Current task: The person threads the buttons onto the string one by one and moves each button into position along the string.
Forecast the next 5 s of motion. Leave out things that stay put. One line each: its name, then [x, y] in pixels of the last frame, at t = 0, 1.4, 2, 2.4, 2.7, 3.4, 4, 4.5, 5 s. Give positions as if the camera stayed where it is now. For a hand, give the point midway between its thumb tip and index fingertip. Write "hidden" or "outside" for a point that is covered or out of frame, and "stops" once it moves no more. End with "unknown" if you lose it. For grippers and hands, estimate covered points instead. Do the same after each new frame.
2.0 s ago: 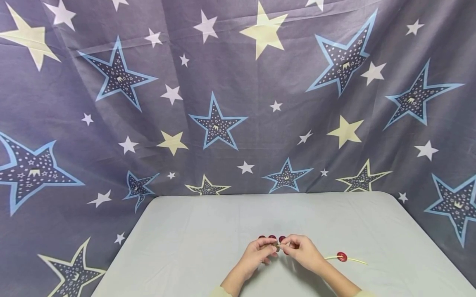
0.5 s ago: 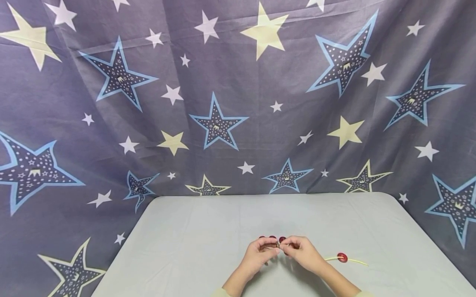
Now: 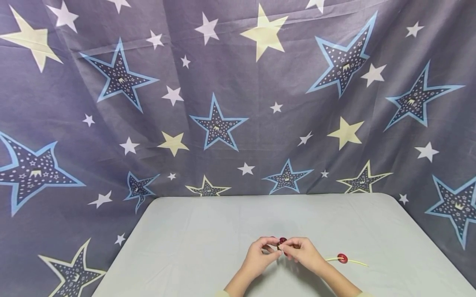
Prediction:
yellow string: [326, 260] [326, 259] [326, 259] [327, 260] [327, 259] [328, 260] [331, 260] [334, 259] [337, 259]

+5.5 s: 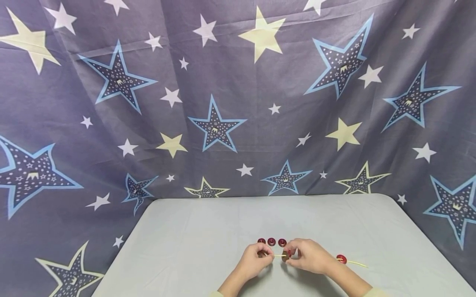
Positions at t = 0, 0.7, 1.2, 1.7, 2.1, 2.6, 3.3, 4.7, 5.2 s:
brown button: [285, 256] [291, 258] [295, 258] [299, 258] [303, 259] [305, 260] [310, 260] [321, 260] [325, 259]
yellow string: [280, 256] [284, 257] [289, 257] [293, 258] [296, 259] [300, 259] [304, 259] [313, 260] [313, 258]
right hand: [280, 256] [286, 258] [289, 258] [294, 259] [297, 260] [300, 261] [305, 262] [316, 262] [320, 260]

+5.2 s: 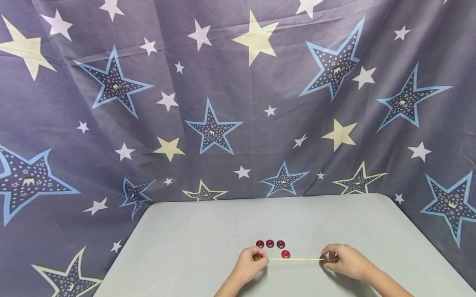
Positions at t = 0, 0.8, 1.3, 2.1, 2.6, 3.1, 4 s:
brown button: [323, 260] [329, 260] [333, 259] [336, 258] [333, 259] [333, 259] hidden
right hand: [318, 261] [324, 260] [328, 260] [330, 259] [328, 261] [327, 259] [312, 249]

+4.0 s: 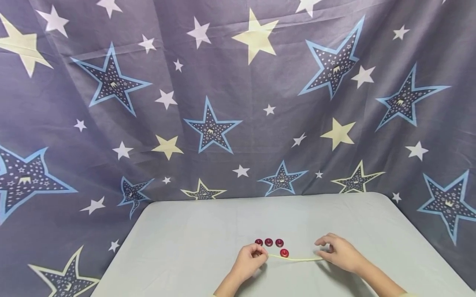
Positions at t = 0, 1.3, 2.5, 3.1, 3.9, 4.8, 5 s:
yellow string: [311, 260] [292, 260] [322, 258] [324, 259] [328, 258] [347, 260] [347, 260]
left hand: [262, 254] [265, 253] [268, 253] [268, 253] [270, 253] [279, 254] [280, 254]
right hand: [310, 247] [285, 250] [271, 255] [270, 254] [276, 251] [288, 246] [290, 246]

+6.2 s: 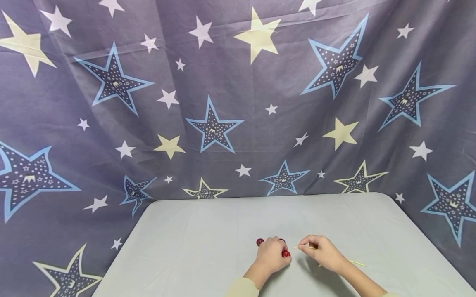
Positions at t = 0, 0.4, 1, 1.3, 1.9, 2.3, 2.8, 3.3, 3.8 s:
yellow string: [320, 266] [320, 266] [320, 266] [319, 266] [319, 266] [318, 266] [349, 261] [349, 260] [337, 257]
bright red button: [286, 253] [285, 254] [282, 251] [279, 248] [277, 244] [275, 242] [273, 242] [276, 244] [278, 245]
left hand: [282, 255] [281, 256] [279, 250] [276, 248] [274, 245] stops
right hand: [294, 246] [294, 246] [294, 247] [293, 246] [291, 246] [290, 245] [286, 245] [283, 246] [281, 245]

